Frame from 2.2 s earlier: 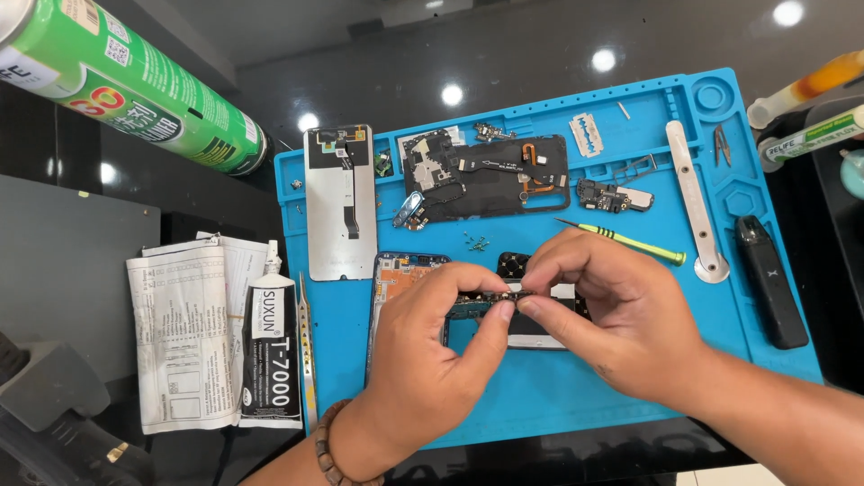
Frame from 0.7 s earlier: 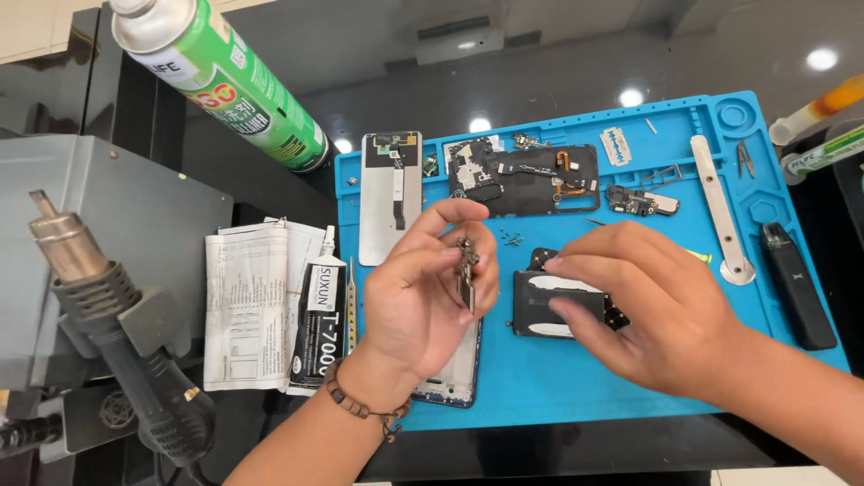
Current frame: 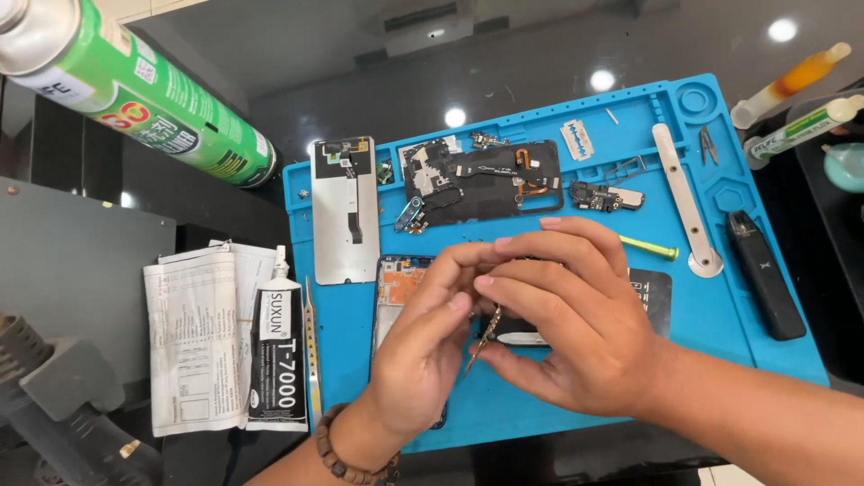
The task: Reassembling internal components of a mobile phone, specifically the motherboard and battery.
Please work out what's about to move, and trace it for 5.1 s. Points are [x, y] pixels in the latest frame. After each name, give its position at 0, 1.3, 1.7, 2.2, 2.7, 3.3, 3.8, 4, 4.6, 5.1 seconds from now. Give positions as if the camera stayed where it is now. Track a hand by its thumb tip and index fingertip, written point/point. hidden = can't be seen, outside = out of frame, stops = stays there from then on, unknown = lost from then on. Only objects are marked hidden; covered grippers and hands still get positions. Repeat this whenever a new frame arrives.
phone motherboard: [485, 335] [484, 280] [479, 278] [484, 264] [494, 255] [497, 302] [496, 302] [493, 300] [480, 306] [423, 264]
left hand: [464, 293]/[505, 255] [485, 281]/[490, 278] [474, 280]/[481, 282] [462, 282]/[478, 251] [453, 276]/[472, 238] [454, 298]/[491, 247] [455, 301]/[490, 262] [455, 298]/[486, 272] [451, 286]/[486, 277] [390, 249]/[423, 234]
right hand: [473, 343]/[480, 289] [518, 302]/[514, 251] [518, 304]/[514, 243] [532, 271]/[522, 218] [537, 275]/[543, 271] [547, 342]/[539, 338] [534, 343]/[533, 334] [517, 344]/[530, 329] [500, 345]/[528, 273] [493, 302]/[490, 241]

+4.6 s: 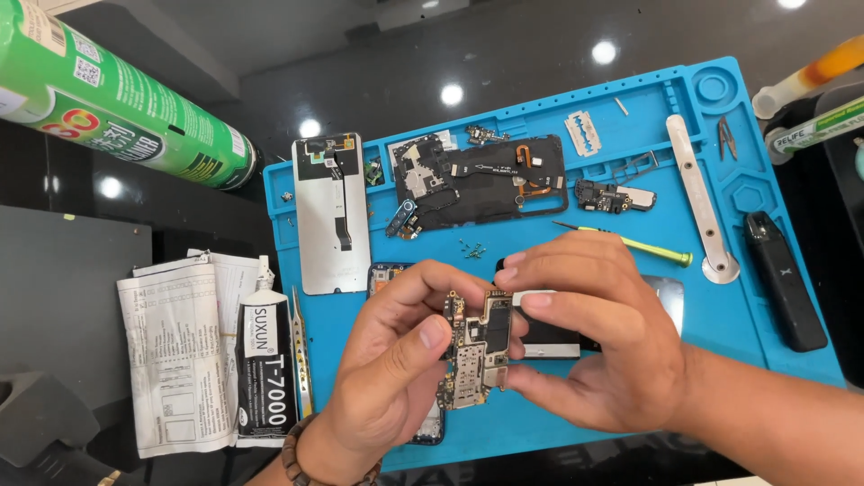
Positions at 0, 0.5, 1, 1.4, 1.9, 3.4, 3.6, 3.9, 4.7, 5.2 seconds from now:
phone motherboard: [475, 347] [418, 286] [420, 266] [411, 269] [514, 353] [543, 390] stops
black phone battery: [548, 328] [548, 328] [515, 336] [548, 263] [565, 243] [514, 307] [503, 305] [504, 307] [487, 324] [561, 231]
left hand: [442, 327]/[483, 305] [374, 280]/[411, 257] [378, 277]/[404, 251] [375, 267]/[404, 251] [530, 367]/[529, 336] [501, 333]/[502, 331] [488, 327]/[480, 345] [495, 335]/[485, 336] [479, 338]/[475, 359] [420, 389]/[421, 302]
right hand: [498, 377]/[529, 306] [490, 326]/[487, 264] [523, 370]/[507, 306] [563, 246]/[563, 246] [600, 202]/[573, 210] [551, 298]/[549, 193] [558, 291]/[572, 253] [550, 297]/[546, 284] [681, 196]/[679, 175] [571, 253]/[542, 215]

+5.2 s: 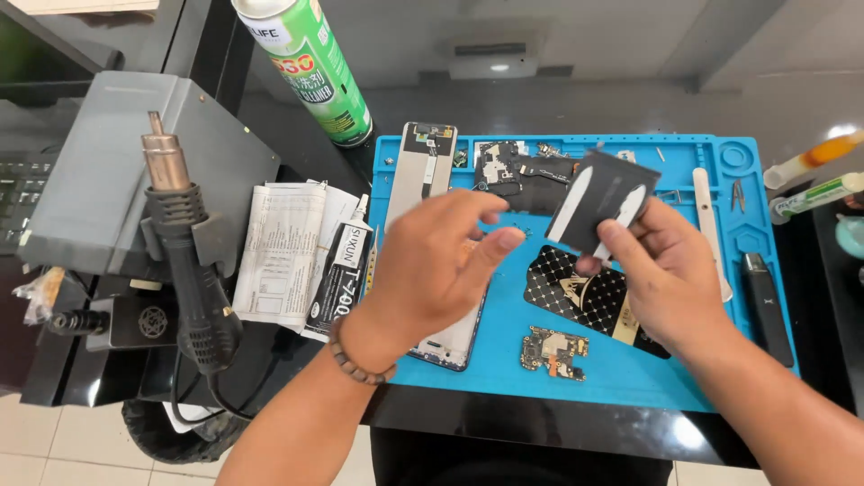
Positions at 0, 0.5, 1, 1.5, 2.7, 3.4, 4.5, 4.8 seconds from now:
black phone battery: [602, 205] [614, 203] [622, 202] [605, 213] [564, 243] [578, 235] [552, 241] [505, 224]
blue phone frame with copper patch: [452, 317] [449, 287] [428, 143] [438, 156] stops
green screwdriver: [616, 208] [616, 208] [616, 208] [616, 208] [616, 208] [616, 208] [616, 208] [647, 222]
left hand: [510, 237]/[504, 213] [488, 315]/[447, 240] [457, 169]/[418, 96] [496, 163]/[470, 106] [540, 241]/[523, 267] [530, 246]/[540, 201] [540, 240]/[532, 236] [504, 207]/[506, 213]
right hand: [605, 225]/[588, 199] [615, 230]/[606, 209] [632, 221]/[610, 196] [612, 237]/[597, 198] [594, 257]/[578, 249] [625, 239]/[604, 230] [582, 258]/[582, 240] [618, 234]/[632, 209]

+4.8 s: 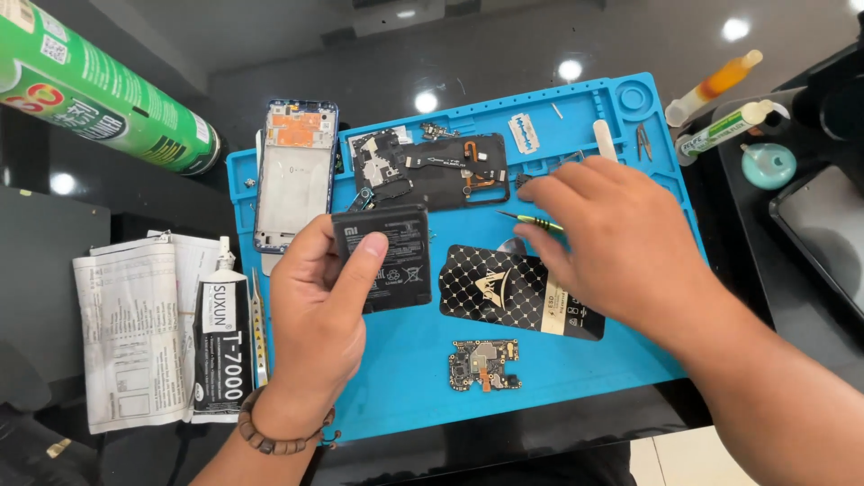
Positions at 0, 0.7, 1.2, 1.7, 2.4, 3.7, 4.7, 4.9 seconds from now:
black phone battery: [382, 259] [412, 265] [418, 269] [421, 270] [416, 272] [420, 275] stops
green screwdriver: [543, 224] [488, 245] [483, 245] hidden hidden hidden hidden hidden
left hand: [375, 240]/[381, 244] [410, 256]/[424, 231] [419, 263]/[428, 233] [425, 269]/[432, 235] [418, 260]/[433, 242] [422, 267]/[437, 248] stops
right hand: [522, 230]/[530, 199] [492, 240]/[479, 235] [484, 244]/[485, 234] [480, 241]/[481, 235] [486, 252]/[470, 241] [492, 253]/[481, 253] stops

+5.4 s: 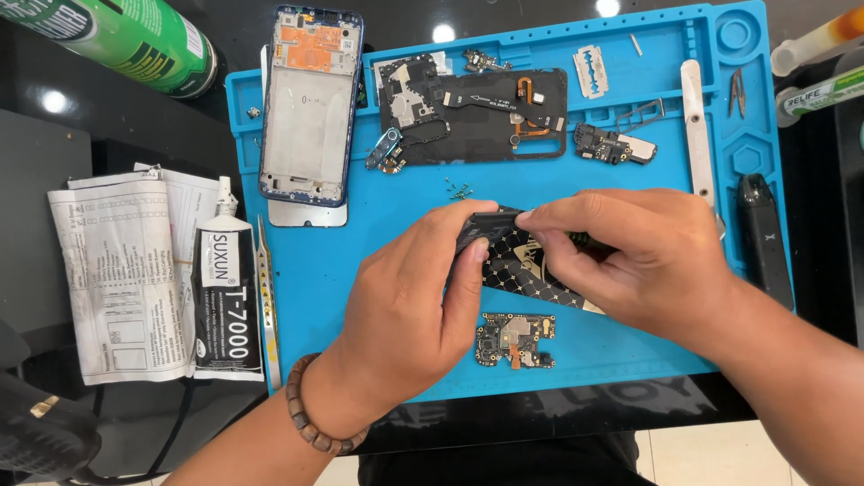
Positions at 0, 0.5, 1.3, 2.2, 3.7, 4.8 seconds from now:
black phone battery: [481, 235] [494, 228] [462, 239] [475, 248] [478, 252] [476, 257]
green screwdriver: [578, 239] [601, 238] hidden [547, 250] [551, 269] [585, 246]
left hand: [478, 250]/[491, 209] [486, 252]/[497, 211] [467, 232]/[482, 207] [487, 244]/[502, 215] [489, 245]/[507, 219] [492, 243]/[512, 227]
right hand: [542, 221]/[532, 223] [543, 222]/[535, 218] [556, 227]/[538, 203] [547, 222]/[544, 236] [532, 230]/[542, 228] [531, 239]/[530, 218]

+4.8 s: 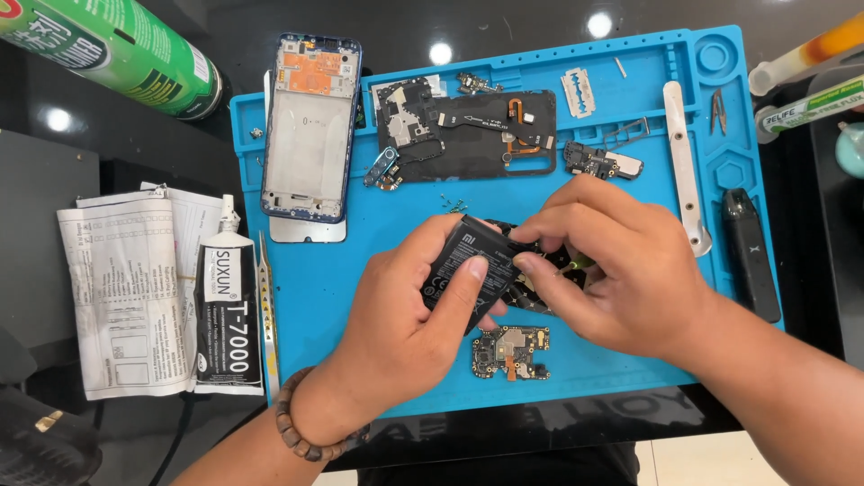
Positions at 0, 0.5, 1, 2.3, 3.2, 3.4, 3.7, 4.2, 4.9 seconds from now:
black phone battery: [468, 273] [475, 285] [490, 277] [488, 282] [492, 302] [492, 304] [493, 310] [442, 300] [471, 263]
green screwdriver: [572, 262] [591, 246] [590, 245] [571, 264] [589, 272] [591, 275] [601, 275] [627, 237] [616, 217]
strip of black tape: hidden hidden hidden hidden [535, 290] [537, 291] [546, 299] [568, 268] [556, 237]
left hand: [483, 260]/[503, 244] [493, 277]/[483, 247] [528, 323]/[493, 216] [508, 300]/[518, 241] [516, 313]/[541, 274] [512, 319]/[539, 280] [511, 331]/[542, 281] [410, 302]/[496, 259] [455, 278]/[504, 229]
right hand: [521, 255]/[520, 235] [538, 272]/[548, 292] [543, 261]/[550, 281] [533, 264]/[537, 286] [547, 278]/[554, 303] [549, 284]/[558, 304] [558, 287]/[574, 307] [585, 249]/[586, 273] [570, 215]/[545, 227]

